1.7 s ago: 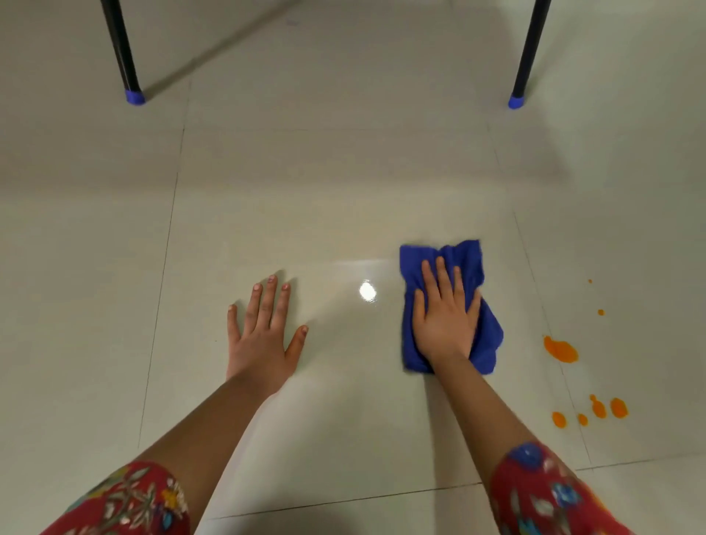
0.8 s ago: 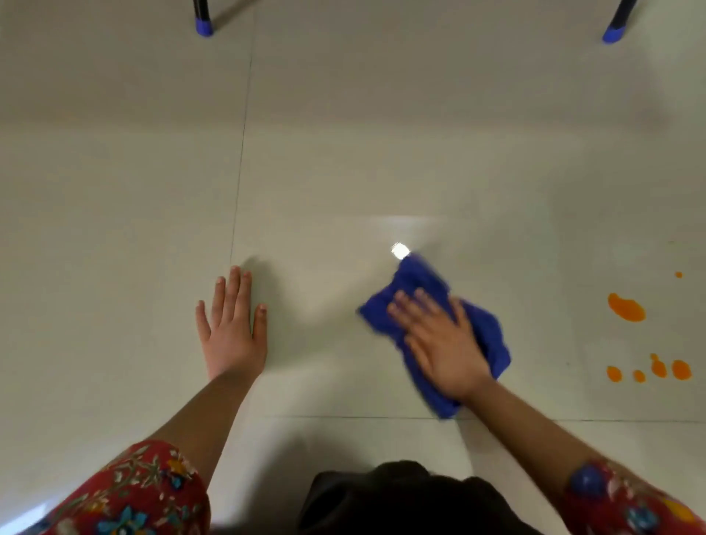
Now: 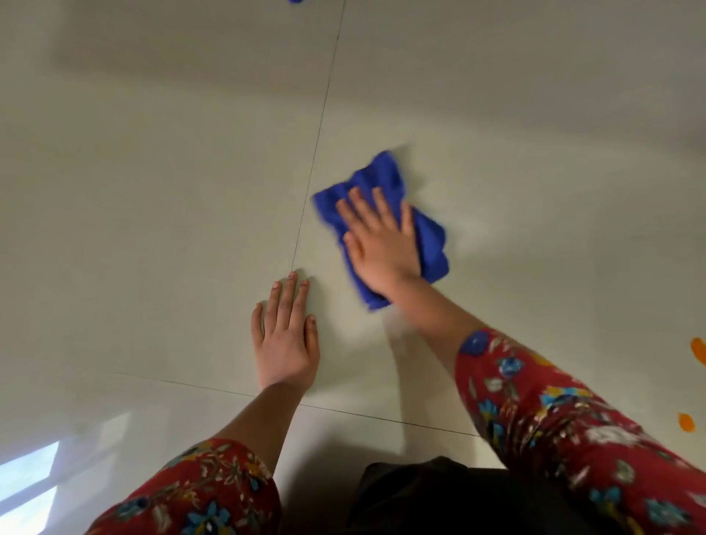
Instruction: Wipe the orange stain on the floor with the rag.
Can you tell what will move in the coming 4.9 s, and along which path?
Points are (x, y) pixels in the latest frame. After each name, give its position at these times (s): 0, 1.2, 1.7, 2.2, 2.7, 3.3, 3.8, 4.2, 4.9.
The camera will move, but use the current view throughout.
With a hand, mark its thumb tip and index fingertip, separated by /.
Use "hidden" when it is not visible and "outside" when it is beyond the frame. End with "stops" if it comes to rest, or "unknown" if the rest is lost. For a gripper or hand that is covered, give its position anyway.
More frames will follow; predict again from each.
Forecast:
blue rag: (381, 232) (455, 323) (500, 314) (590, 419) outside outside outside outside outside
left hand: (306, 318)/(300, 283) (426, 309)/(422, 311) (453, 303)/(472, 268) (523, 333)/(543, 345) (678, 423)/(682, 413) outside (655, 380)/(656, 332) (651, 378)/(654, 331) (667, 350)/(659, 295)
right hand: (352, 233)/(348, 201) (489, 319)/(499, 313) (529, 349)/(546, 297) (637, 461)/(651, 418) outside outside outside outside outside

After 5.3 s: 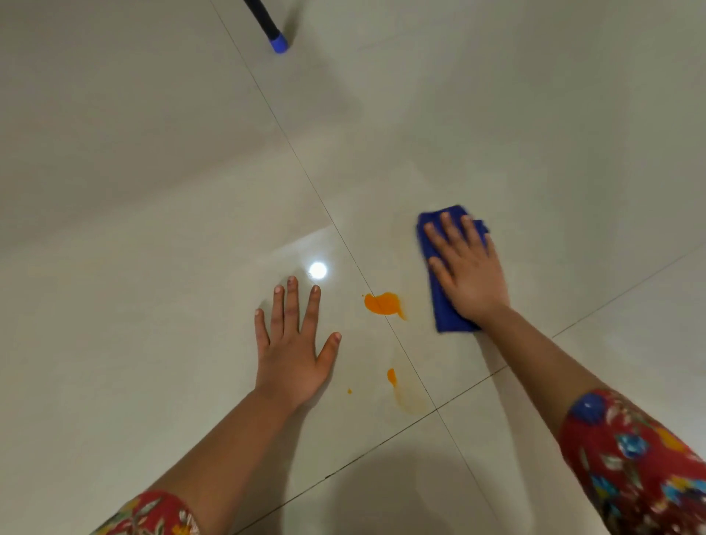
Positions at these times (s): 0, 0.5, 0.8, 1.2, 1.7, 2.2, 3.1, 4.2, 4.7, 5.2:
blue rag: (457, 269) (450, 290) (400, 370) (347, 350) (295, 268) (339, 344) (474, 324) (421, 256) (251, 321) (285, 408)
left hand: (333, 331)/(310, 284) (330, 332)/(311, 283) (315, 327)/(308, 284) (303, 430)/(254, 351) (287, 423)/(211, 355) (254, 419)/(202, 359) (353, 360)/(324, 299) (318, 297)/(291, 251) (190, 338)/(182, 294) (139, 463)/(133, 394)
right hand: (434, 259)/(432, 226) (428, 286)/(414, 253) (377, 365)/(359, 330) (321, 344)/(311, 307) (265, 267)/(257, 235) (310, 340)/(310, 299) (459, 309)/(472, 277) (401, 246)/(403, 216) (221, 319)/(211, 283) (262, 405)/(245, 368)

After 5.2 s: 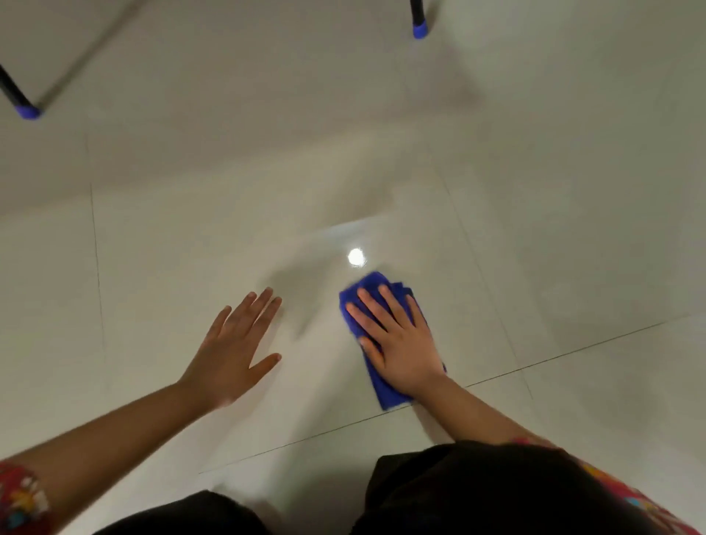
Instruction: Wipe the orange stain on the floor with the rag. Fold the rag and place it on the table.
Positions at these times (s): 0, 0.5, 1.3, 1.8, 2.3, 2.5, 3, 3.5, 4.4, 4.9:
blue rag: (389, 340) (287, 380) (258, 319) (304, 352) (305, 367) (305, 338) hidden hidden hidden hidden
left hand: (278, 353)/(274, 301) (186, 385)/(164, 350) (118, 394)/(102, 372) (187, 376)/(184, 348) (256, 344)/(265, 322) (255, 300)/(261, 296) unknown
right hand: (370, 333)/(359, 301) (265, 387)/(238, 365) (241, 331)/(215, 315) (272, 351)/(263, 324) (294, 333)/(292, 330) (290, 287)/(291, 287) unknown

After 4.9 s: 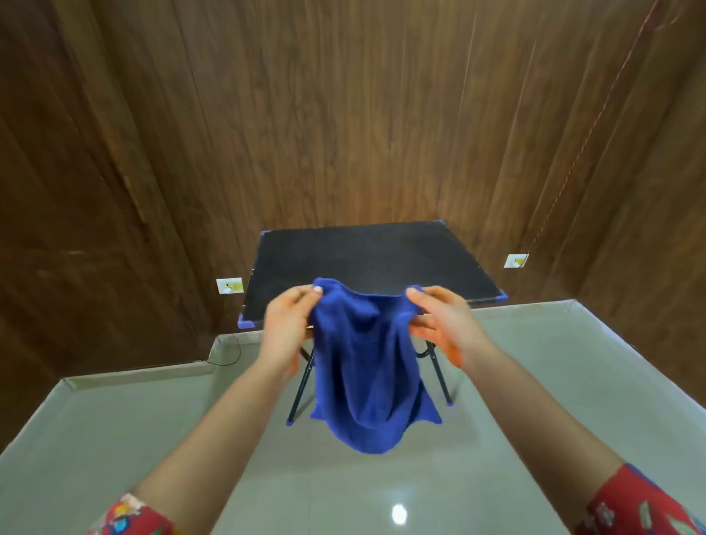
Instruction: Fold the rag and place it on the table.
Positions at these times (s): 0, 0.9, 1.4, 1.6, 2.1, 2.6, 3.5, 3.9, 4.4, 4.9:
blue rag: (368, 364) (367, 372) (389, 369) (384, 448) (359, 461) (364, 364) (368, 397) (356, 331) (360, 334) (370, 287)
left hand: (319, 290)/(327, 294) (301, 312)/(316, 313) (324, 293)/(343, 307) (331, 361)/(362, 400) (329, 409)/(318, 390) (317, 344)/(330, 340) (338, 393)/(342, 360) (314, 302)/(325, 287) (307, 298)/(333, 305) (348, 291)/(348, 292)
right hand: (408, 294)/(411, 298) (396, 325)/(398, 325) (427, 285)/(414, 292) (429, 354)/(390, 392) (394, 416)/(405, 402) (396, 356)/(388, 335) (389, 355)/(380, 367) (401, 333)/(367, 313) (400, 318)/(384, 315) (384, 274)/(383, 276)

